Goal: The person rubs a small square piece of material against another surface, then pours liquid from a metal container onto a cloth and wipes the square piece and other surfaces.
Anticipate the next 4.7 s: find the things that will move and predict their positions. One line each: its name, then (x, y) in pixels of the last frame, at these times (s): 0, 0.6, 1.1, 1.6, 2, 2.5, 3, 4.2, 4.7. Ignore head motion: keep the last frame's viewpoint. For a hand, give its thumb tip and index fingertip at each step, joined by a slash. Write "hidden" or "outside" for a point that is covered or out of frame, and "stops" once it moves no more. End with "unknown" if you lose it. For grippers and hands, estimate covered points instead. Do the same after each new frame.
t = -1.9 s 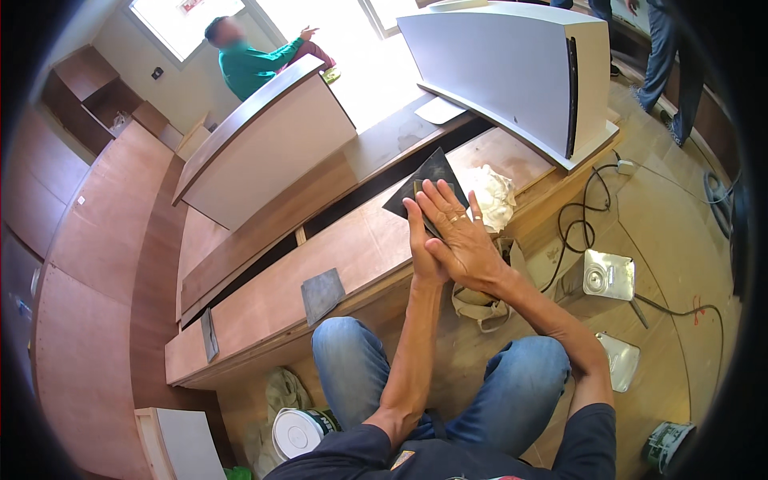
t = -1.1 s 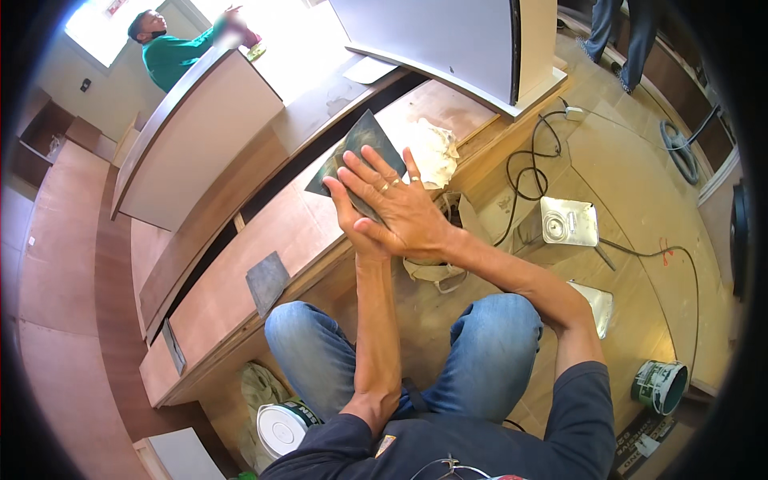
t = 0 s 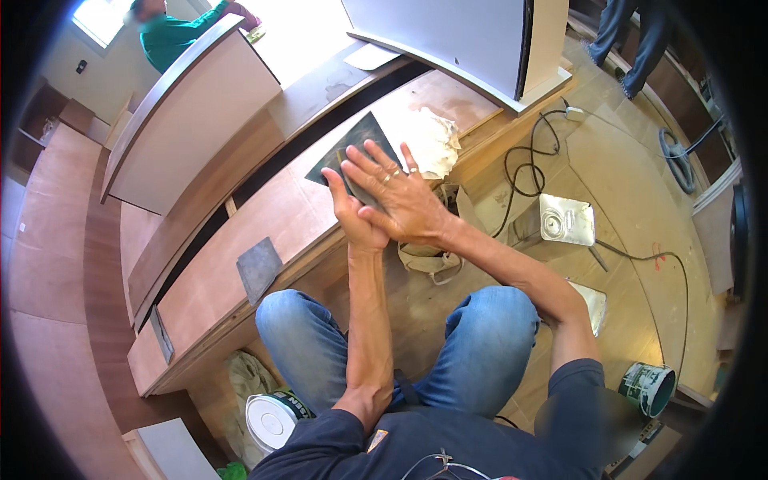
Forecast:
dark trapezoid steel scraper blade: (349, 156) (379, 167) (382, 173) (382, 174) (390, 142) (361, 123) (219, 246) (250, 258) (250, 258)
left hand: (328, 172)/(360, 149) (346, 165)/(366, 139) (341, 169)/(367, 161) (328, 170)/(357, 159) (369, 163)/(372, 159) (347, 146)/(338, 143) (197, 257)/(200, 251) (275, 228)/(264, 202) (349, 252)/(349, 216)
right hand: (359, 211)/(349, 163) (425, 107)/(437, 89) (411, 124)/(407, 146) (409, 143)/(410, 148) (430, 125)/(426, 130) (417, 127)/(409, 132) (436, 226)/(436, 226) (470, 225)/(467, 225) (459, 216)/(461, 217)

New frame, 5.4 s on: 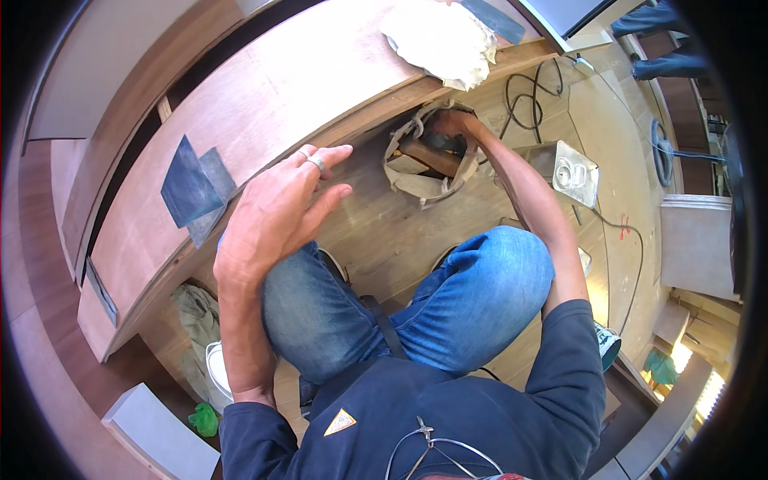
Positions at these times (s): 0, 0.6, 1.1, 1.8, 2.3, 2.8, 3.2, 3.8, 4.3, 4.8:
stained blue trapezoid steel scraper blade: hidden (445, 129) (428, 94) (311, 73) stops
white cloth rag: (442, 42) (442, 42) (442, 42) (438, 15) (479, 46) (591, 176) (586, 307) (550, 298) (557, 291) (563, 284)
rectangular metal solvent can: (582, 262) (582, 262) (582, 262) (582, 262) (582, 262) (582, 262) (582, 262) (588, 282) (597, 282) (591, 271)
left hand: (340, 190)/(346, 147) (348, 187)/(356, 148) (369, 103)/(366, 79) (276, 76)/(252, 56) (438, 46)/(404, 13) (589, 168)/(584, 167) (513, 276)/(549, 219) (538, 278)/(561, 232) (550, 282)/(580, 241) (551, 282)/(587, 246)
right hand: (435, 132)/(435, 129) (458, 136)/(455, 133) (481, 54)/(464, 53) (472, 43)/(470, 34) (524, 23)/(505, 12) (598, 168)/(609, 147) (599, 301)/(604, 298) (576, 304)/(570, 284) (580, 299)/(577, 278) (579, 288)/(576, 269)

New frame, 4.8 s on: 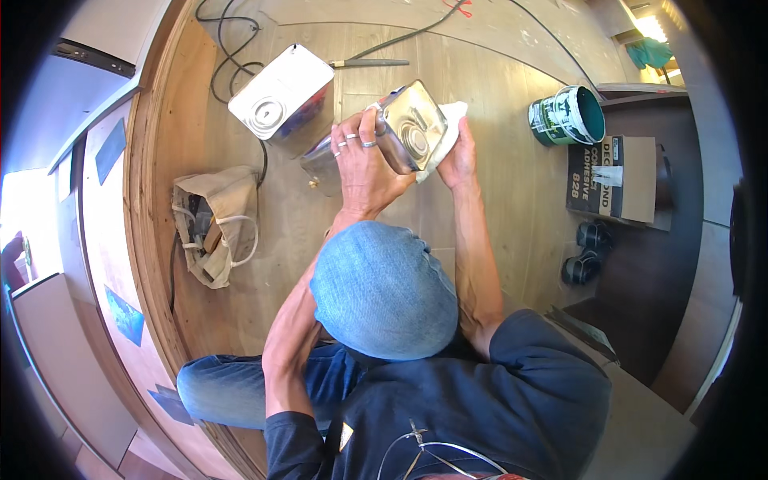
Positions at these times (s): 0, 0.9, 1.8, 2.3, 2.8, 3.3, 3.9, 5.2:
stained blue trapezoid steel scraper blade: (124, 316) (124, 316) (124, 316) (124, 316) (124, 316) (124, 316) (127, 311) (132, 281)
white cloth rag: (445, 134) (462, 131) (463, 129) (464, 127) (427, 96) (442, 92) (161, 114) (136, 273)
rectangular metal solvent can: (384, 136) (378, 143) (381, 148) (374, 147) (354, 139) (340, 153) (250, 276) (250, 276)
left hand: (412, 165)/(376, 106) (436, 163)/(416, 112) (441, 162)/(428, 113) (444, 160)/(429, 107) (358, 141)/(324, 125) (335, 174)/(316, 145) (155, 319)/(117, 317) (179, 313)/(147, 296)

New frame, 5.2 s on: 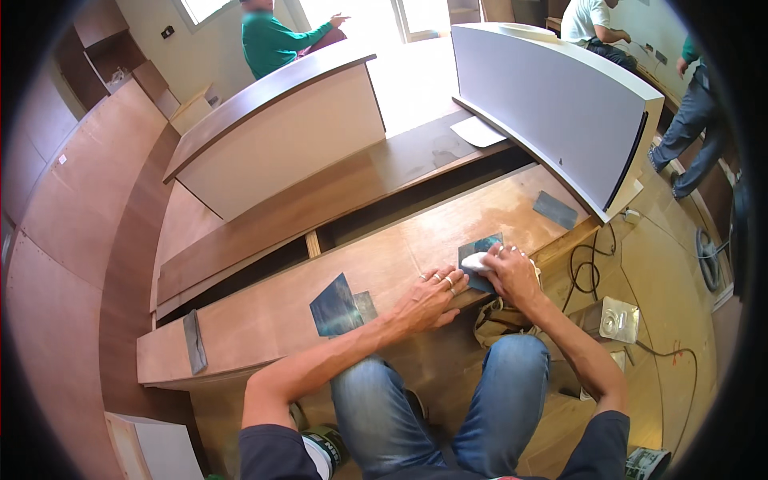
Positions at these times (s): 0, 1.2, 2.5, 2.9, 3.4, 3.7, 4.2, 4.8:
white cloth rag: (479, 262) (485, 232) (459, 247) (513, 274) (504, 306) (559, 276) (517, 283) (518, 281)
left hand: (457, 312)/(465, 278) (458, 312)/(470, 277) (453, 312)/(467, 281) (457, 311)/(471, 280) (456, 311)/(469, 279) (465, 308)/(479, 274) stops
right hand: (485, 271)/(490, 265) (482, 247)/(488, 242) (464, 258)/(467, 251) (486, 245)/(494, 240) (476, 270)/(482, 264) (542, 245)/(542, 243) (488, 244)/(496, 234) (493, 240)/(500, 236)

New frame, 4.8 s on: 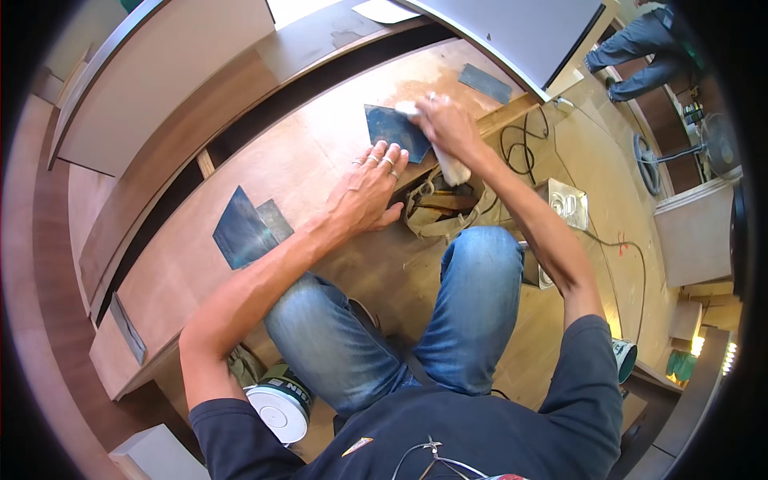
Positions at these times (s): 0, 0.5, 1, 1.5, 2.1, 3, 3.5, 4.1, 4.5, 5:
stained blue trapezoid steel scraper blade: (395, 132) (400, 129) (394, 129) (383, 125) (409, 128) (398, 143) (388, 136) (411, 150) (402, 151) (402, 144)
white cloth rag: (449, 161) (455, 153) (448, 181) (434, 183) (499, 164) (456, 178) (455, 174) (472, 152) (405, 135) (452, 163)
left hand: (398, 202)/(402, 152) (400, 204)/(406, 152) (396, 203)/(402, 152) (395, 204)/(399, 152) (418, 176)/(414, 137) (392, 182)/(404, 170) (399, 174)/(410, 159) (403, 189)/(419, 181) (401, 190)/(421, 181) (410, 178)/(420, 166)
right hand: (413, 117)/(421, 112) (423, 110)/(434, 108) (416, 134)/(425, 128) (392, 136)/(401, 130) (479, 128)/(480, 131) (414, 137)/(416, 129) (405, 129)/(407, 120) (436, 114)/(434, 104) (408, 137)/(408, 128) (409, 115)/(409, 108)

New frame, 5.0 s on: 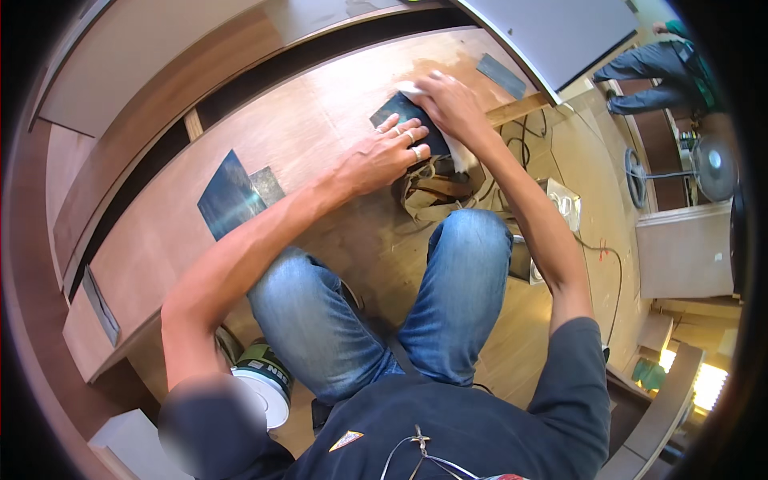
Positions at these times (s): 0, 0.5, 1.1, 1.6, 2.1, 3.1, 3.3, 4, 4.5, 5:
stained blue trapezoid steel scraper blade: (409, 122) (413, 125) (405, 122) (400, 124) (404, 119) (407, 119) (408, 125) (410, 120) (408, 117) (398, 106)
white cloth rag: (457, 149) (468, 152) (447, 150) (442, 149) (441, 134) (445, 133) (451, 150) (462, 143) (482, 175) (455, 152)
left hand: (414, 158)/(425, 147) (403, 163)/(418, 155) (404, 161)/(421, 154) (406, 166)/(421, 159) (402, 164)/(417, 156) (403, 162)/(420, 153) (404, 166)/(421, 156) (401, 159)/(419, 149) (396, 156)/(418, 145) (403, 154)/(414, 134)
right hand: (420, 94)/(419, 87) (430, 106)/(432, 98) (407, 96)/(412, 89) (409, 91)/(410, 82) (411, 90)/(412, 81) (411, 84)/(412, 74) (411, 100)/(412, 90) (424, 100)/(428, 92) (446, 139)/(444, 127) (425, 111)/(428, 104)

